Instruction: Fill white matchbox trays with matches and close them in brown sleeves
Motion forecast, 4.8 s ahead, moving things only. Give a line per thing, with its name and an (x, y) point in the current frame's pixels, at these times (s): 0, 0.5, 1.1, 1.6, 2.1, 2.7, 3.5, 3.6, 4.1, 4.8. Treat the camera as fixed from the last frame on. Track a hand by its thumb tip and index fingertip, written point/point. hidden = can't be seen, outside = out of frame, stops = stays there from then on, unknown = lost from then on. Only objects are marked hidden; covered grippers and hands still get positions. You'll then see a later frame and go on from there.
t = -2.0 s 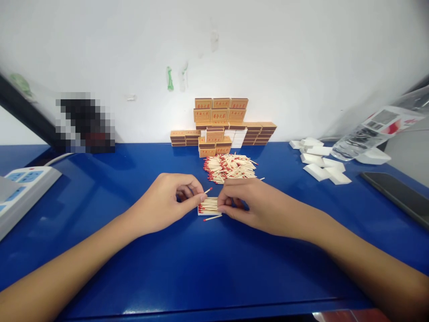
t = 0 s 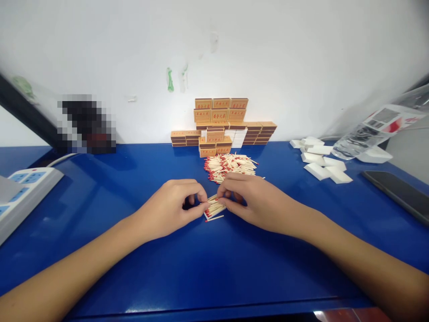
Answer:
red-tipped matchstick: (211, 199) (210, 191) (210, 193) (210, 196) (211, 192) (210, 192) (211, 195) (211, 196) (216, 206) (219, 211)
left hand: (206, 205)/(207, 209) (207, 195)/(204, 199) (206, 197)/(203, 201) (209, 198)/(206, 203) (207, 196)/(205, 199) (207, 195)/(205, 198) (209, 197)/(207, 203) (211, 199)/(207, 204) (213, 207)/(212, 211) (214, 212)/(214, 216)
right hand: (224, 200)/(221, 202) (226, 194)/(230, 201) (225, 199)/(224, 202) (225, 196)/(229, 202) (221, 194)/(223, 199) (220, 198)/(222, 201) (225, 197)/(232, 199) (225, 197)/(233, 200) (225, 197)/(230, 200) (226, 197)/(228, 200)

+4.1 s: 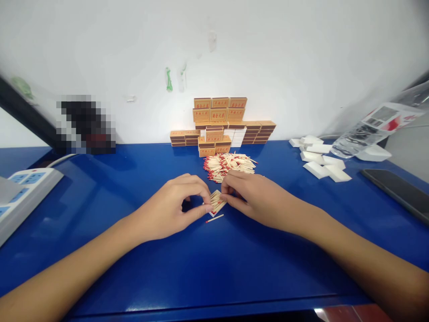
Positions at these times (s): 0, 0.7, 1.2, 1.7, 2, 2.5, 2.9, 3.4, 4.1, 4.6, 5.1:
red-tipped matchstick: (215, 205) (218, 209) (215, 208) (215, 208) (215, 208) (214, 198) (219, 214) (217, 210) stops
left hand: (212, 206)/(211, 210) (213, 211)/(213, 214) (212, 208)/(213, 213) (211, 207)/(212, 211) (212, 206)/(212, 211) (210, 200)/(209, 203) (214, 216)/(216, 220) (212, 209)/(212, 214) stops
right hand: (224, 195)/(229, 199) (225, 196)/(227, 199) (229, 190)/(232, 196) (231, 186)/(232, 193) (229, 189)/(230, 195) (223, 196)/(223, 199) (226, 190)/(226, 195) (222, 198)/(223, 200) (221, 201)/(224, 201) (225, 202)/(226, 205) (225, 202)/(227, 205)

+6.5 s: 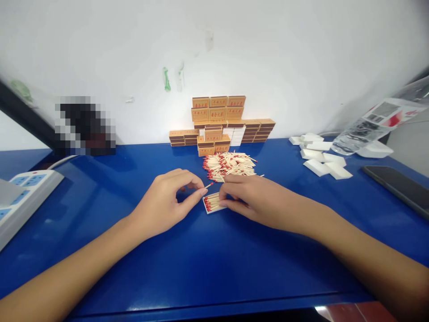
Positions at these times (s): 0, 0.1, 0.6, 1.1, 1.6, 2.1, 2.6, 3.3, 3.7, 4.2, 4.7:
red-tipped matchstick: (208, 186) (209, 185) (209, 185) (211, 195) hidden hidden hidden hidden hidden hidden hidden
small pinch of red-tipped matchsticks: hidden hidden hidden hidden hidden (237, 159) (250, 159) (233, 173) (215, 196) stops
left hand: (204, 190)/(203, 193) (204, 190)/(204, 193) (215, 190)/(210, 195) (218, 203)/(211, 193) (212, 210)/(207, 199) stops
right hand: (223, 201)/(226, 205) (222, 201)/(228, 206) (211, 194)/(216, 196) (214, 195)/(217, 197) (224, 197)/(221, 201) (242, 160)/(243, 165) (257, 159)/(261, 163) (240, 172)/(248, 177) (223, 195)/(226, 200) stops

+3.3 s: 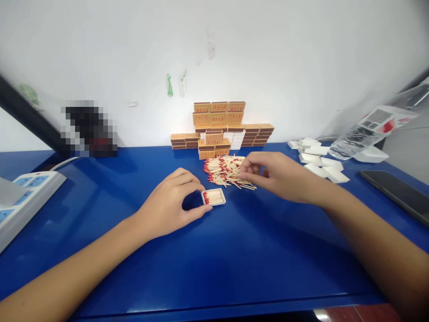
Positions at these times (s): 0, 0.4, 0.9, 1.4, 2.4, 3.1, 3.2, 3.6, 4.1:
small pinch of red-tipped matchsticks: (233, 176) (215, 198) (215, 199) (215, 198) hidden hidden hidden hidden hidden
right hand: (240, 175)/(247, 180) (223, 197)/(226, 202) (223, 197)/(224, 202) (224, 198)/(225, 203) (232, 201)/(220, 204) (231, 203)/(216, 203) (230, 201)/(212, 199) (230, 197)/(215, 200) (272, 120)/(279, 126)

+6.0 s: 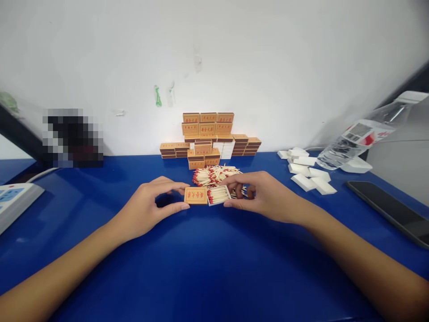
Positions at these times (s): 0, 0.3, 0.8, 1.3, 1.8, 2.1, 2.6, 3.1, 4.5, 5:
white matchbox tray filled with matches: (219, 195) (218, 194) (219, 189) (223, 193) (223, 192) (222, 189) (217, 186) (204, 176) hidden hidden
brown matchbox sleeve: (196, 195) (196, 197) (197, 192) (200, 196) (201, 195) (201, 195) (200, 189) (191, 181) (175, 141) (179, 142)
left hand: (189, 206)/(191, 189) (190, 207)/(192, 189) (190, 206)/(190, 187) (191, 207)/(194, 187) (194, 206)/(193, 189) (196, 208)/(195, 189) (192, 201)/(190, 181) (186, 192)/(183, 174) (183, 144)/(172, 146) (181, 148)/(180, 146)
right hand: (225, 204)/(222, 192) (222, 202)/(218, 191) (220, 198)/(216, 185) (218, 192)/(221, 192) (216, 191)/(218, 192) (216, 192)/(214, 191) (219, 181)/(215, 169) (222, 183)/(209, 169) (214, 213)/(208, 210) (215, 214)/(210, 214)

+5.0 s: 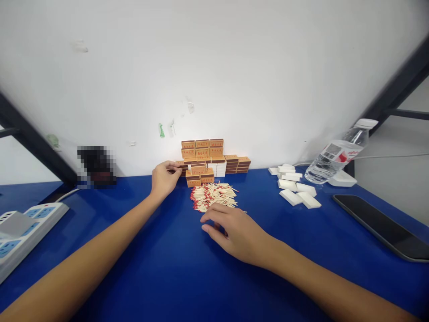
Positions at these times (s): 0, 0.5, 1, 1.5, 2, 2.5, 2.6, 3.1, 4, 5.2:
empty white matchbox tray: (290, 197) (289, 198) (288, 199) (201, 236) (200, 232) (197, 227) (197, 227) (198, 227) (195, 228) (195, 229)
bunch of red-tipped matchsticks: hidden hidden hidden hidden (200, 205) (204, 203) (204, 205) (202, 207) (205, 213) (200, 227)
left hand: (181, 169)/(180, 167) (178, 184)/(176, 182) (179, 204)/(180, 207) (204, 252)/(201, 227) (197, 242)/(194, 232) (194, 236)/(190, 227) stops
right hand: (207, 227)/(202, 227) (239, 188)/(238, 191) (277, 195)/(291, 195) (204, 238)/(203, 225) (202, 212)/(207, 211) (207, 208)/(209, 205) (206, 209)/(209, 206) (201, 212)/(207, 211) (208, 219)/(212, 216) (204, 227)/(208, 224)

